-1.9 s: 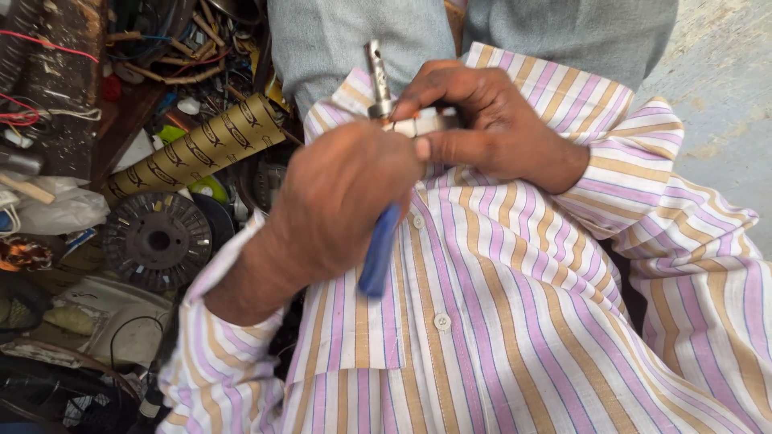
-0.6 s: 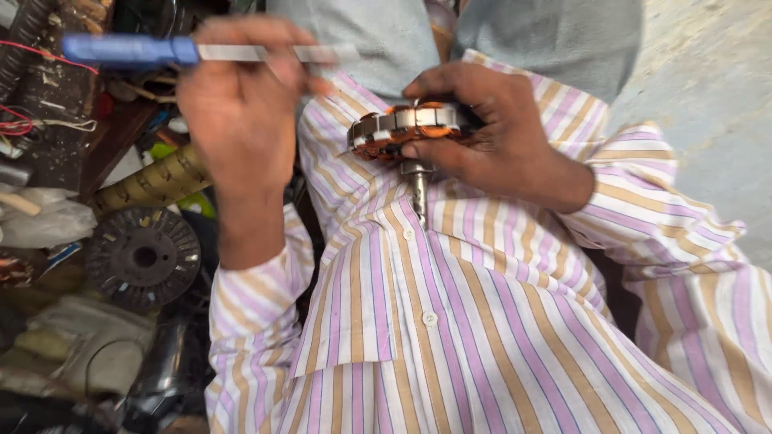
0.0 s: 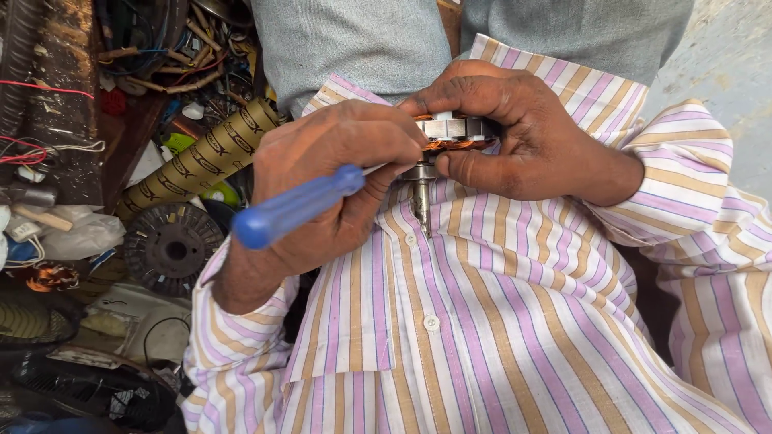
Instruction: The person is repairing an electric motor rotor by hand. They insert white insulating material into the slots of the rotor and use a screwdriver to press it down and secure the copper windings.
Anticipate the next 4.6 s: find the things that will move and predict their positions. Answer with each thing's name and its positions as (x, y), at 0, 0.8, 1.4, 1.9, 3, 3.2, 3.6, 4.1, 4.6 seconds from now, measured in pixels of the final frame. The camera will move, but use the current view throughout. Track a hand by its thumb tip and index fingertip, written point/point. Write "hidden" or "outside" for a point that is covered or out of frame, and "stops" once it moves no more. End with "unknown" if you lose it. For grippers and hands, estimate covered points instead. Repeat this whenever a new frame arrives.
copper-wound motor rotor with shaft: (432, 133) (415, 134) (407, 138) (373, 149) (384, 140) (388, 141) (377, 128) (377, 132) (403, 133)
blue-handled screwdriver: (338, 187) (241, 168) (302, 239) (231, 227) (454, 242) stops
small white insulation piece: hidden hidden hidden hidden hidden hidden hidden (344, 144) outside
left hand: (415, 153)/(409, 143) (339, 164)/(319, 151) (396, 168)/(378, 172) (343, 180)/(323, 181) (405, 218)/(400, 209) (430, 251)/(424, 255) (357, 432)/(384, 416) (351, 159)/(337, 148) (418, 7)/outside
right hand: (441, 170)/(412, 115) (417, 165)/(400, 123) (407, 169)/(396, 128) (404, 171)/(392, 128) (412, 141)/(404, 109) (418, 145)/(411, 112) (418, 142)/(414, 106) (409, 156)/(399, 117) (416, 150)/(410, 109)

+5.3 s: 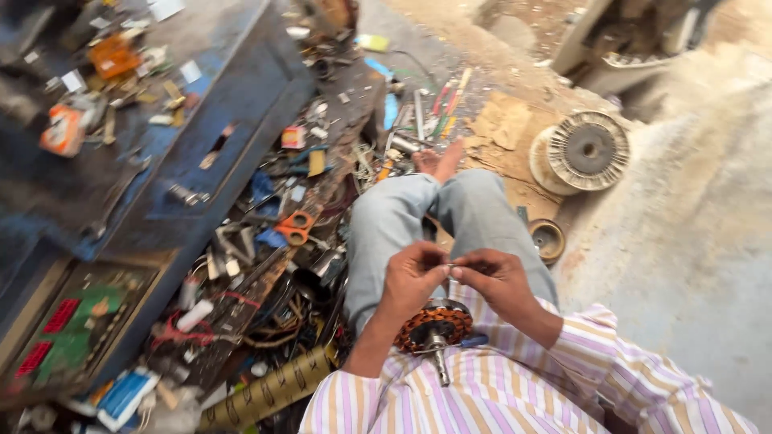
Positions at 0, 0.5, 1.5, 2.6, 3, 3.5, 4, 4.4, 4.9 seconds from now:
copper-wound motor rotor with shaft: (434, 329) (434, 329) (434, 329) (439, 313) (441, 310) (442, 308) (445, 308) (438, 306) (434, 310)
small white insulation piece: (449, 268) (449, 274) (447, 261) (436, 331) (442, 333) (444, 325) (445, 327) stops
left hand: (449, 273)/(447, 262) (446, 275)/(434, 260) (448, 260)/(443, 249) (437, 342)/(432, 331) (439, 345)/(439, 332) (447, 335)/(443, 326) (451, 337)/(447, 329) (438, 335)/(432, 313) (441, 336)/(432, 321)
right hand: (462, 277)/(458, 267) (459, 279)/(454, 271) (463, 276)/(456, 262) (459, 339)/(447, 320) (457, 337)/(450, 320) stops

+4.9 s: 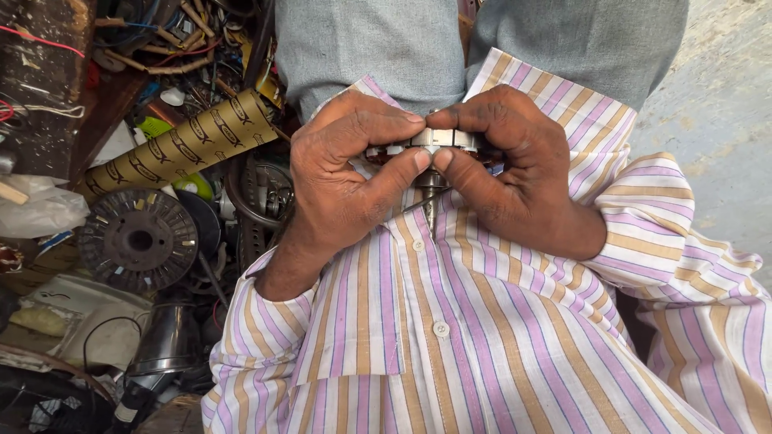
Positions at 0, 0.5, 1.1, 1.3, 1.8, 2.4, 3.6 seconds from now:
copper-wound motor rotor with shaft: (432, 143) (413, 143) (405, 131) (401, 128) (395, 122) (389, 110) (404, 91)
left hand: (423, 157)/(414, 128) (410, 195)/(400, 181) (379, 198)/(363, 179) (355, 191)/(337, 167) (353, 191)/(331, 164) (366, 134)/(344, 107) (373, 117)/(389, 117)
right hand: (439, 164)/(441, 128) (420, 202)/(445, 176) (396, 202)/(418, 156) (372, 192)/(400, 135) (362, 185)/(390, 127) (387, 133)/(383, 82) (394, 128)/(393, 72)

